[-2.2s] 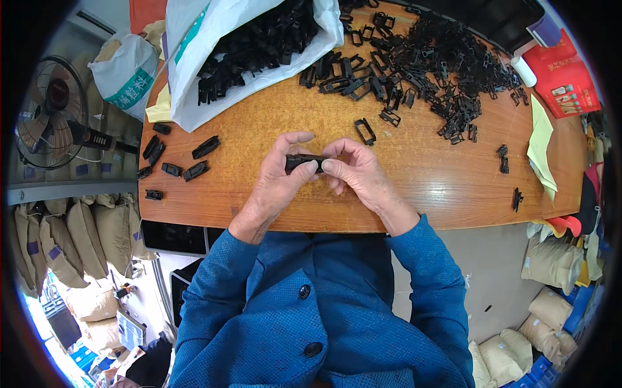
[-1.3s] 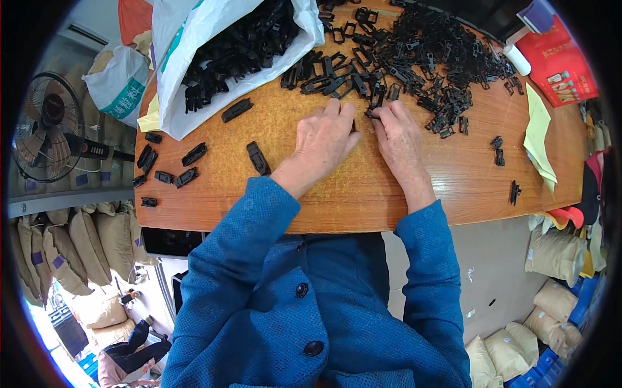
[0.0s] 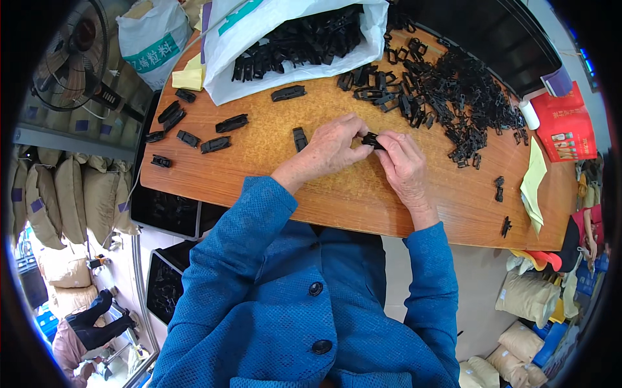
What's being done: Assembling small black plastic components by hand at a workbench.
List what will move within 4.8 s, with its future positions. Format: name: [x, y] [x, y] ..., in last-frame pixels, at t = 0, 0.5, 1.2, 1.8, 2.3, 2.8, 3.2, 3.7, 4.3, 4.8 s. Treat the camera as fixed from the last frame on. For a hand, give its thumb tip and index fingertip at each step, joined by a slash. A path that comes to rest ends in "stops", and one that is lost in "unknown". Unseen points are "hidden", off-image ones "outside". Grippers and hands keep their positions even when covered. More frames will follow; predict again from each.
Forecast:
black plastic clip frame: [371, 141] [371, 143] [376, 137] [344, 153] [339, 163] [345, 157] [365, 169] [371, 169] stops
black plastic clip body: hidden hidden hidden [323, 139] [330, 154] [338, 155] hidden hidden hidden hidden
black plastic clip frame: hidden hidden hidden hidden hidden hidden hidden [416, 109] [376, 114] [381, 136]
small black plastic insert: hidden hidden hidden hidden hidden hidden hidden hidden [430, 127] [392, 134]
left hand: [366, 149]/[360, 136] [316, 116]/[310, 99] [236, 63]/[236, 55] [320, 148]/[323, 109] [328, 164]/[335, 137] [354, 158]/[352, 139] [370, 168]/[371, 154] [407, 118]/[404, 101] [390, 129]/[379, 123] [383, 145]/[385, 145]
right hand: [382, 150]/[381, 139] [379, 151]/[379, 140] [383, 141]/[380, 128] [354, 150]/[349, 141] [347, 164]/[343, 157] [362, 160]/[360, 149] [388, 148]/[387, 142] [420, 120]/[426, 115] [431, 126]/[433, 119] [395, 148]/[400, 144]

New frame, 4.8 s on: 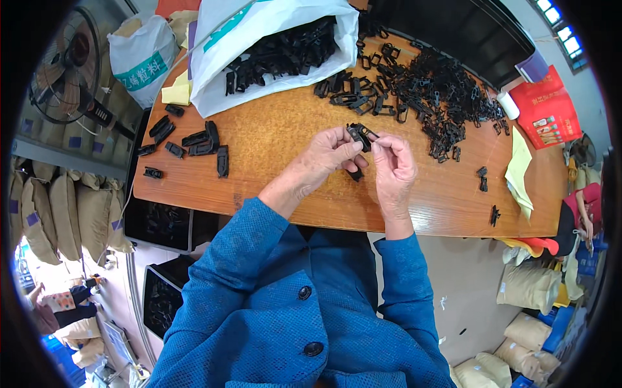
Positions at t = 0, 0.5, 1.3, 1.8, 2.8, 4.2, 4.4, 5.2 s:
black plastic clip frame: [358, 137] [354, 135] [333, 137] [329, 144] [317, 148] [325, 151] [330, 165] [311, 150]
black plastic clip body: hidden hidden hidden hidden [292, 131] [318, 149] hidden hidden
left hand: [361, 145]/[362, 145] [355, 147]/[351, 150] [334, 146]/[327, 137] [337, 151]/[325, 139] [291, 145]/[284, 103] [336, 153]/[332, 130] [335, 171]/[339, 155] [380, 116]/[387, 116]
right hand: [372, 147]/[376, 142] [365, 149]/[369, 142] [344, 139]/[344, 130] [337, 148]/[328, 140] [327, 145]/[322, 136] [338, 152]/[341, 153] [369, 156]/[371, 148] [424, 136]/[429, 127]

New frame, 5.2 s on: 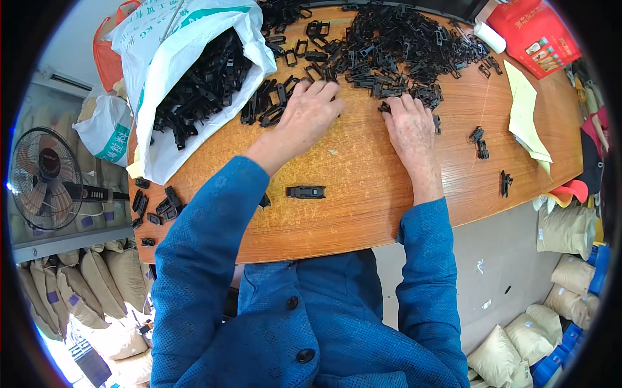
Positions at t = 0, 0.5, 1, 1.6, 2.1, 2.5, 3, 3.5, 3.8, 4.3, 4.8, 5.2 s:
black plastic clip frame: hidden [301, 105] [295, 143] [285, 168] [298, 156] [289, 162] [279, 166] [294, 191] [302, 162] [296, 176] [297, 175] [290, 169]
small black plastic insert: [385, 108] [389, 93] [325, 123] [295, 154] [318, 138] [325, 113] hidden hidden hidden hidden hidden hidden
left hand: [325, 112]/[334, 109] [297, 100]/[303, 92] [312, 150]/[304, 129] [297, 173]/[284, 149] [315, 155]/[304, 150] [264, 129]/[294, 120] [244, 126]/[297, 124] [263, 134]/[320, 142] [277, 158]/[308, 143] [294, 182]/[290, 158] [300, 187]/[295, 162] [294, 181]/[286, 157]
right hand: [391, 113]/[392, 101] [390, 92]/[391, 88] [335, 119]/[330, 116] [300, 156]/[298, 151] [322, 129]/[320, 128] [331, 107]/[330, 103] [295, 163]/[282, 159] [306, 196]/[293, 192] [304, 174]/[298, 169] [307, 176]/[299, 169] [310, 178]/[305, 176] [303, 173]/[299, 171]

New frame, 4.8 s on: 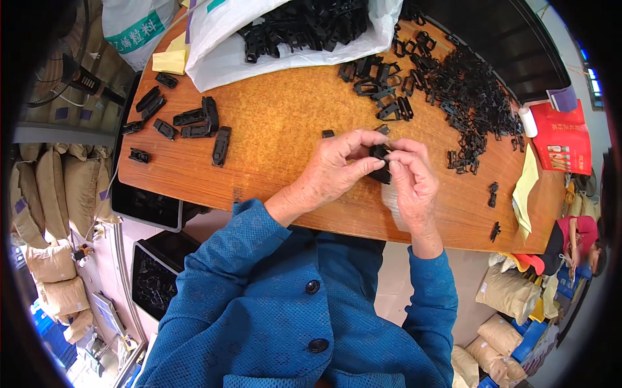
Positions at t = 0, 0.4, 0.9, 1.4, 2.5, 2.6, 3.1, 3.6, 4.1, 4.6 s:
black plastic clip frame: [379, 152] [370, 142] [366, 140] [372, 128] [345, 156] [345, 156] [352, 152] [355, 156] [366, 152] [366, 146]
left hand: [377, 165]/[382, 140] [369, 156]/[370, 130] [308, 90]/[296, 71] [237, 52]/[235, 35] [335, 141]/[341, 139] [335, 139]/[341, 137] [347, 150]/[348, 138] [361, 162]/[360, 134] [374, 159]/[371, 139] [374, 155]/[373, 135]
right hand: [392, 161]/[388, 157] [383, 153]/[380, 149] [374, 149]/[376, 136] [379, 136]/[380, 124] [355, 161]/[356, 152] [355, 161]/[356, 152] [362, 157]/[363, 150] [370, 164]/[366, 152] [383, 161]/[383, 152] [380, 160]/[377, 138]

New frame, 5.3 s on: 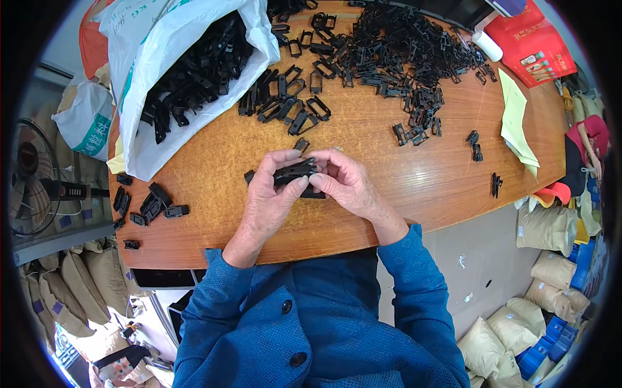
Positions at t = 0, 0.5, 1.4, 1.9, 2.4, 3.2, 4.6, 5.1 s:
black plastic clip frame: [313, 192] [313, 192] [304, 190] [298, 190] [306, 193] stops
black plastic clip frame: [295, 171] [298, 172] [288, 199] [264, 223] [207, 209] stops
left hand: [307, 180]/[296, 154] [312, 178]/[302, 150] [313, 202]/[294, 158] [276, 222]/[273, 206] [184, 152]/[176, 142] [301, 156]/[295, 147] [303, 167]/[321, 160] [309, 168]/[326, 172]
right hand: [311, 180]/[306, 161] [314, 174]/[314, 168] [314, 194]/[315, 183] [323, 194]/[324, 184] [404, 130]/[408, 124] [363, 162]/[366, 158] [340, 197]/[336, 196] [330, 204]/[323, 199]

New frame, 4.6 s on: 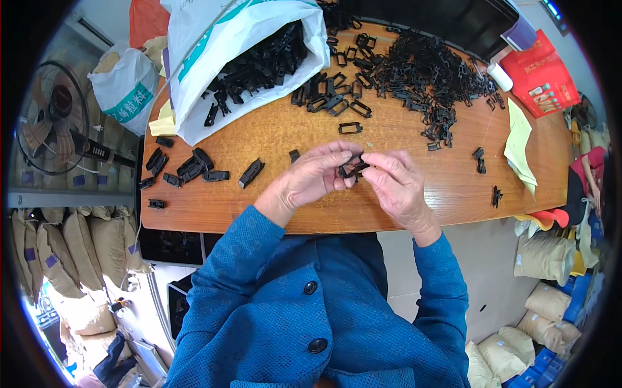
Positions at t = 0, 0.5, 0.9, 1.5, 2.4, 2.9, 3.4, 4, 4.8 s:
black plastic clip frame: [352, 167] [349, 172] [354, 159] [333, 148] [354, 187] [337, 220] [336, 228] [334, 224] [320, 214]
black plastic clip body: [211, 114] [211, 114] [211, 114] [211, 114] [230, 123] [327, 212] [325, 218] [326, 219] [299, 215]
left hand: [345, 147]/[359, 145] [348, 150]/[361, 155] [357, 168]/[360, 151] [338, 154]/[338, 149] [232, 133]/[237, 121] [327, 219]/[329, 219] [328, 231]/[330, 227] [336, 238]/[331, 233] [291, 213]/[309, 196]
right hand: [372, 175]/[370, 171] [362, 180]/[359, 173] [365, 166]/[365, 159] [346, 159]/[343, 144] [359, 182]/[350, 173] [343, 211]/[337, 208] [342, 220]/[337, 214] [344, 229]/[336, 221] [328, 218]/[325, 206]

